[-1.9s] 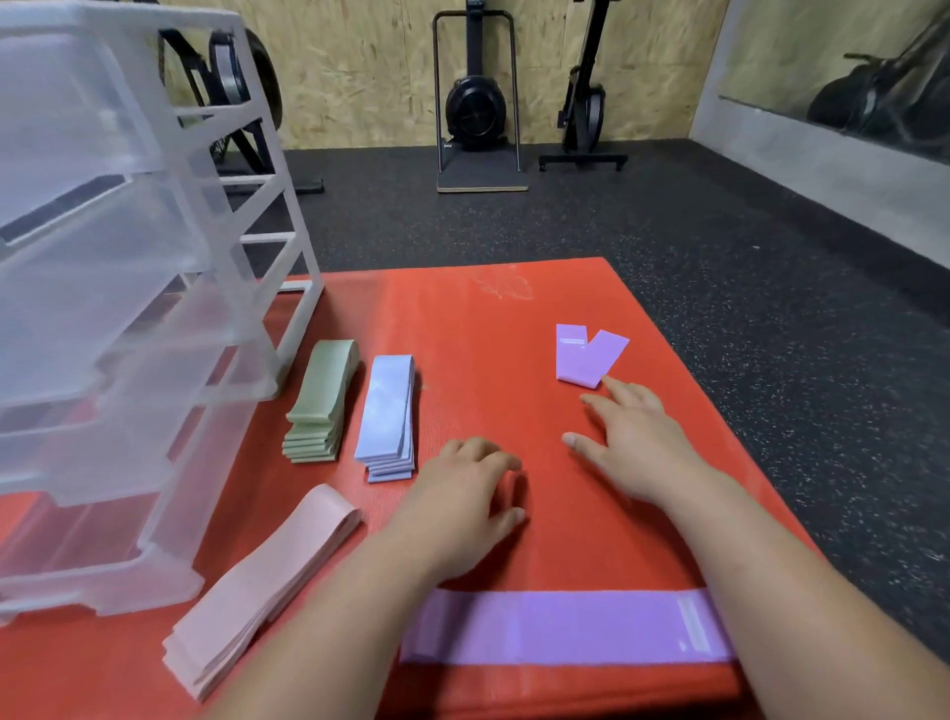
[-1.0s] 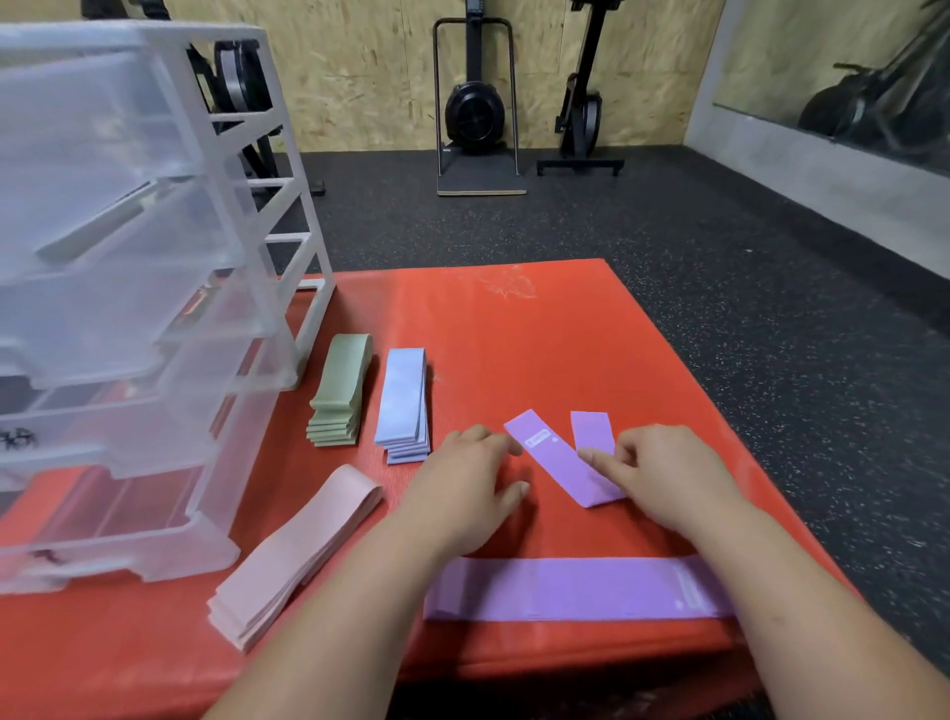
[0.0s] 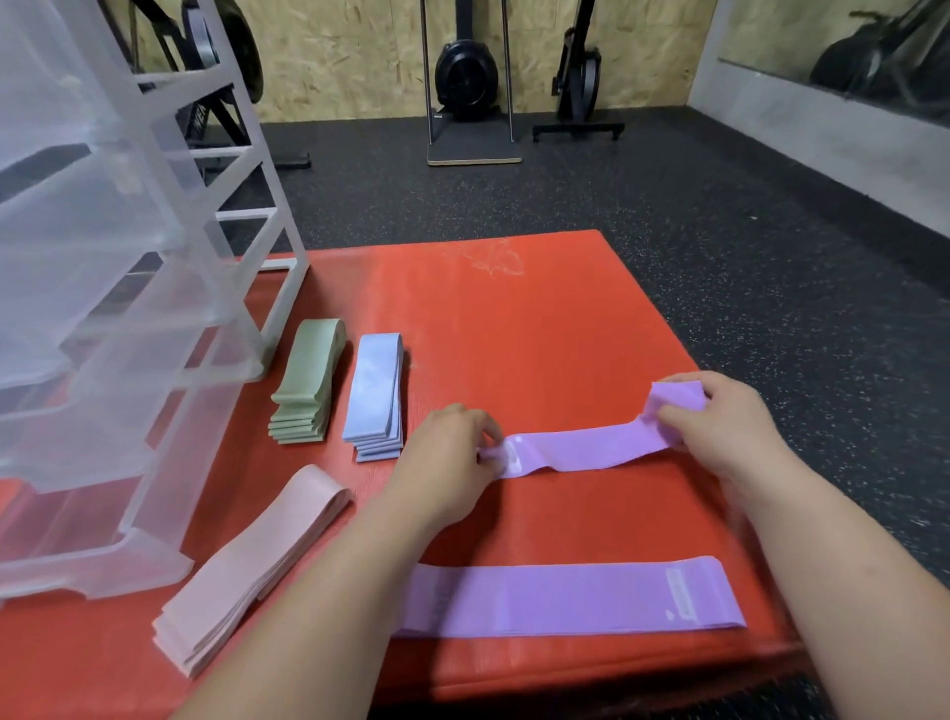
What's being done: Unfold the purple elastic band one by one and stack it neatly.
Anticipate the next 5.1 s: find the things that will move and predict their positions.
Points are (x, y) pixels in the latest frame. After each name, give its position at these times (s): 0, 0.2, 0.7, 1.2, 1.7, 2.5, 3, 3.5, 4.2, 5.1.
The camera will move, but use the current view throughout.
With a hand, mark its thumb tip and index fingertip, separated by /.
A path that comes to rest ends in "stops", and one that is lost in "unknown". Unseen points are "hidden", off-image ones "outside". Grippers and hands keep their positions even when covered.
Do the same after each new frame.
purple elastic band: (591, 447) (586, 442) (579, 453) (553, 436) (527, 437) (569, 519) (564, 599) (562, 612) (567, 616) hidden
left hand: (494, 455)/(500, 439) (471, 451)/(486, 416) (445, 439)/(459, 415) (537, 432)/(532, 391) (498, 401)/(498, 403) (385, 489)/(379, 491) (376, 577)/(380, 576) (393, 581)/(391, 551) (432, 640)/(442, 591) (435, 645)/(442, 604)
right hand: (664, 419)/(655, 391) (665, 424)/(685, 382) (678, 438)/(675, 397) (558, 438)/(557, 374) (526, 481)/(532, 444) (714, 545)/(713, 506) (722, 576)/(733, 545) (706, 595)/(704, 554) (717, 637)/(693, 589) (728, 608)/(719, 585)

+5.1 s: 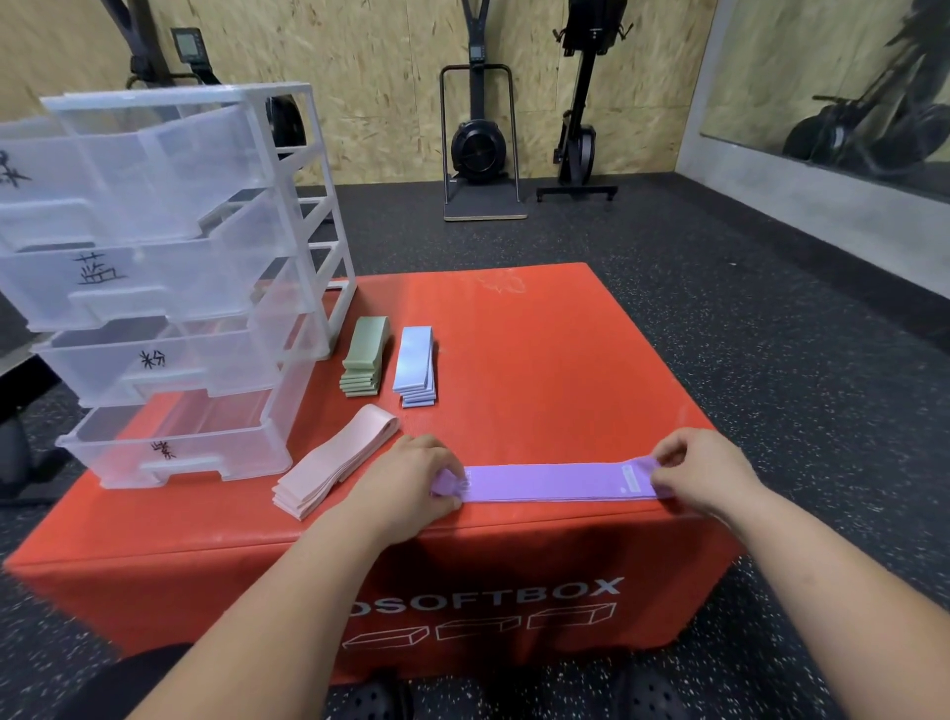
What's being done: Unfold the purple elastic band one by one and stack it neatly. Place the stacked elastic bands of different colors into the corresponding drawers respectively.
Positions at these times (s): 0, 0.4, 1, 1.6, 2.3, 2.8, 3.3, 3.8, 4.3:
stack of purple elastic bands: (549, 482) (554, 478) (537, 473) (481, 472) (486, 485) (491, 480) (483, 464) (473, 456) (491, 446)
left hand: (461, 501)/(465, 479) (531, 439)/(532, 432) (531, 439)/(536, 435) (413, 426)/(416, 439) (428, 474)/(438, 470) (436, 467)/(445, 442) (439, 458)/(432, 444) (373, 497)/(369, 462) (341, 426)/(331, 389)
right hand: (659, 483)/(653, 469) (612, 452)/(613, 415) (562, 447)/(567, 403) (518, 499)/(501, 429) (508, 503)/(508, 473) (522, 473)/(508, 439) (495, 433)/(487, 417) (468, 447)/(472, 420) (399, 402)/(408, 365)

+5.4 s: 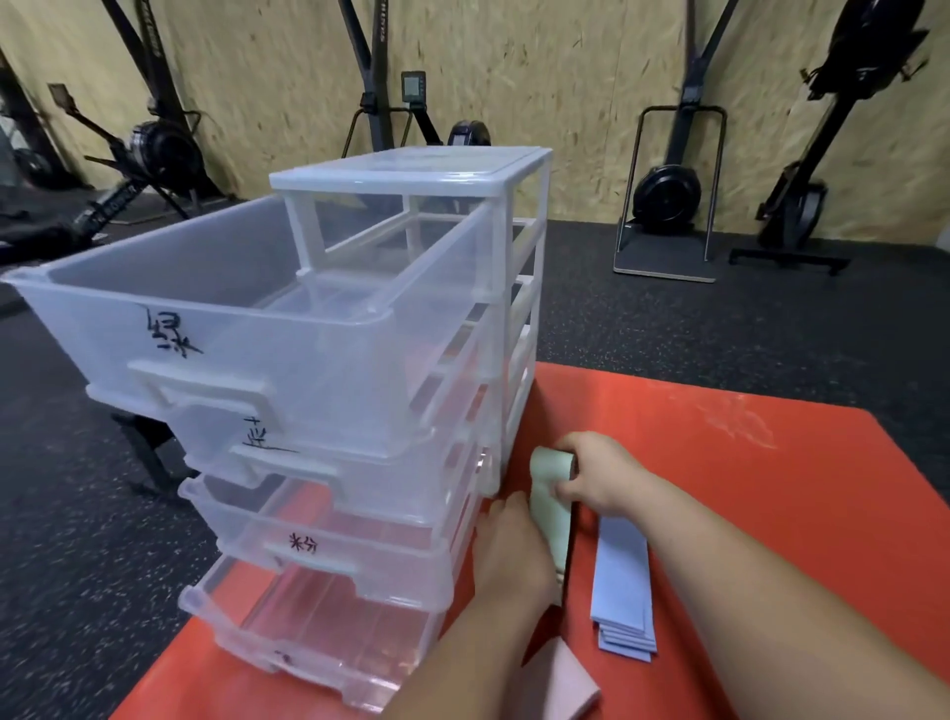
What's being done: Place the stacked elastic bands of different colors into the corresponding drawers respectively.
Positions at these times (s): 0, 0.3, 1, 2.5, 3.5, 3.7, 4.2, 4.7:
stack of green elastic bands: (551, 505) (559, 466) (654, 528) (279, 295) (357, 264) stops
clear plastic drawer labeled 绿 (green): (245, 324) (245, 324) (245, 324) (253, 323) (333, 261) stops
left hand: (536, 521)/(536, 513) (563, 492)/(566, 449) (688, 504)/(532, 299) (189, 383)/(105, 349) (393, 336)/(312, 286) (470, 431)/(398, 363) (630, 630)/(594, 543) (603, 551)/(569, 521)
right hand: (554, 494)/(555, 461) (564, 482)/(545, 438) (726, 419)/(668, 322) (278, 297)/(310, 315) (500, 279)/(509, 217) (580, 425)/(588, 352) (690, 616)/(687, 539) (635, 535)/(648, 489)

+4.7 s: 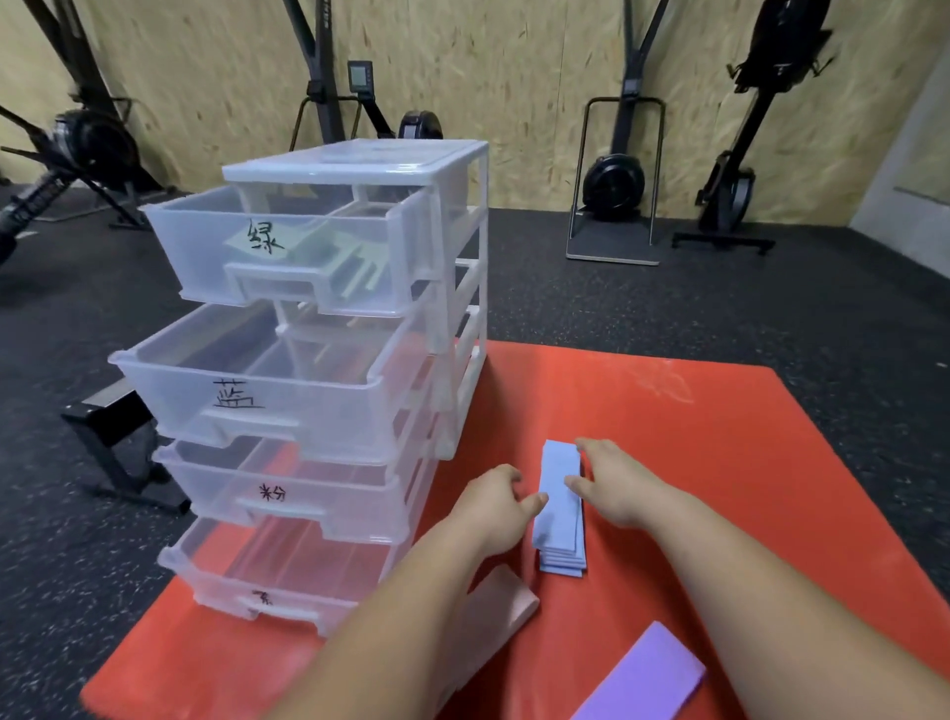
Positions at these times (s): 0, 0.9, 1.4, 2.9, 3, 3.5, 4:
stack of blue elastic bands: (561, 506) (563, 483) (604, 472) (293, 321) (290, 326) (275, 368) (327, 354)
clear plastic drawer labeled 蓝 (blue): (275, 386) (275, 386) (275, 386) (258, 387) (257, 389) (263, 390) (285, 363)
left hand: (542, 491)/(515, 472) (554, 472)/(529, 440) (566, 438)/(544, 434) (251, 416)/(190, 403) (250, 416)/(189, 403) (258, 424)/(193, 402) (291, 387)/(221, 376)
right hand: (570, 477)/(582, 440) (572, 459)/(561, 421) (596, 408)/(581, 341) (281, 324)/(282, 318) (266, 328)/(274, 322) (300, 369)/(312, 375) (333, 311)/(319, 307)

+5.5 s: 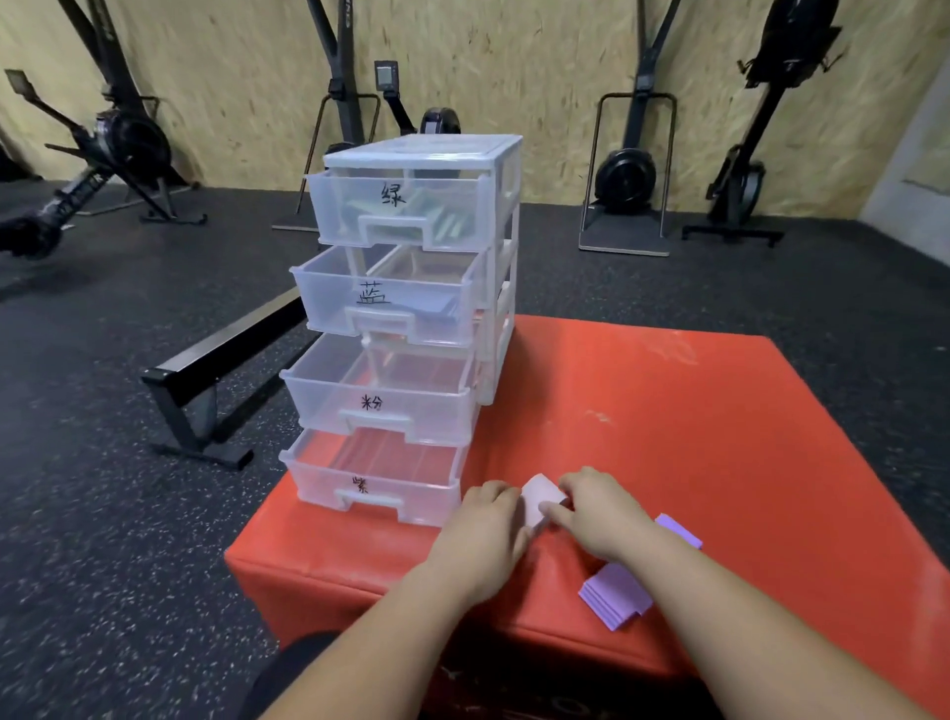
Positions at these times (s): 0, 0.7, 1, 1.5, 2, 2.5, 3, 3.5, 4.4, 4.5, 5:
stack of pink elastic bands: (537, 503) (535, 502) (536, 506) (532, 465) (411, 372) (412, 349) (373, 387) (407, 381) stops
clear plastic drawer labeled 粉 (pink): (386, 389) (386, 389) (386, 389) (386, 389) (386, 389) (378, 389) (386, 392) (388, 390) (393, 368) stops
left hand: (531, 523)/(519, 496) (517, 511)/(515, 490) (527, 491)/(516, 455) (528, 433)/(510, 439) (350, 381)/(354, 401) (391, 417)/(333, 404) (392, 418)/(332, 407) (392, 414)/(333, 409) (497, 453)/(450, 423) (532, 480)/(494, 446) (642, 566)/(639, 530)
right hand: (542, 506)/(563, 503) (552, 503)/(544, 489) (562, 482)/(551, 466) (546, 406)/(539, 377) (410, 355)/(406, 357) (402, 343)/(416, 345) (391, 392)/(402, 390) (404, 370)/(396, 362) (536, 459)/(529, 433) (564, 481)/(556, 453) (682, 540)/(684, 511)

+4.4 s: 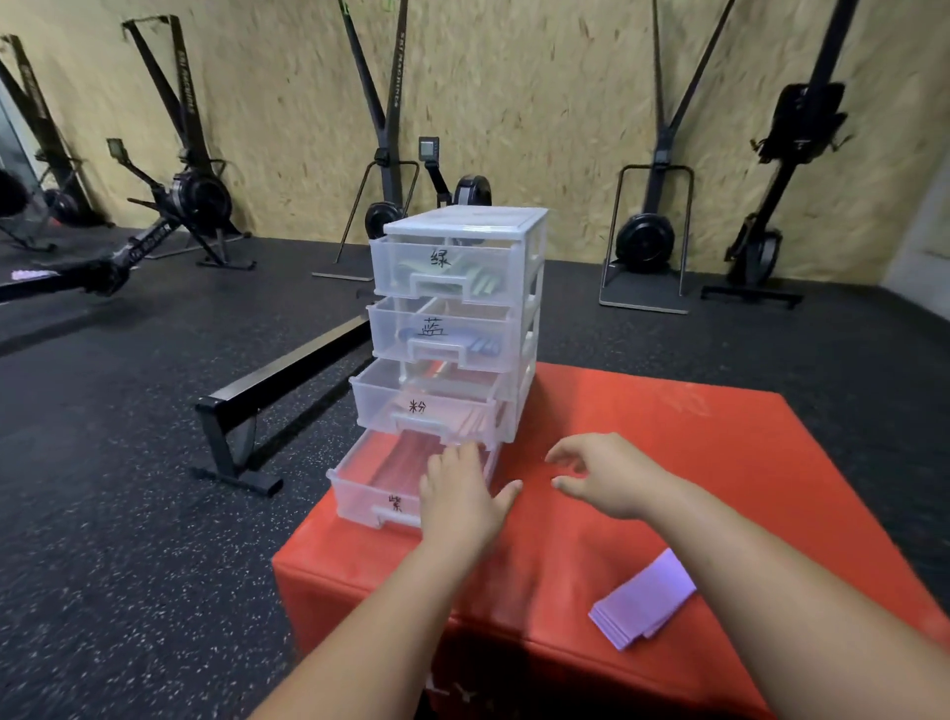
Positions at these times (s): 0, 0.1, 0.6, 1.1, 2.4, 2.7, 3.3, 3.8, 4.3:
stack of purple elastic bands: (644, 598) (644, 598) (644, 598) (652, 598) (454, 487) (410, 469) (407, 489) stops
left hand: (519, 478)/(479, 450) (549, 504)/(517, 473) (649, 590)/(646, 558) (637, 608)/(629, 551) (389, 490)/(389, 490) (362, 509)/(364, 498) (379, 510)/(375, 501) (387, 530)/(377, 504) (365, 360)/(351, 330)
right hand: (553, 484)/(548, 463) (578, 506)/(571, 481) (687, 572)/(690, 546) (688, 588)/(680, 569) (447, 467)/(446, 467) (404, 456)/(402, 450) (417, 485)/(411, 476) (436, 474)/(435, 446) (448, 359)/(438, 336)

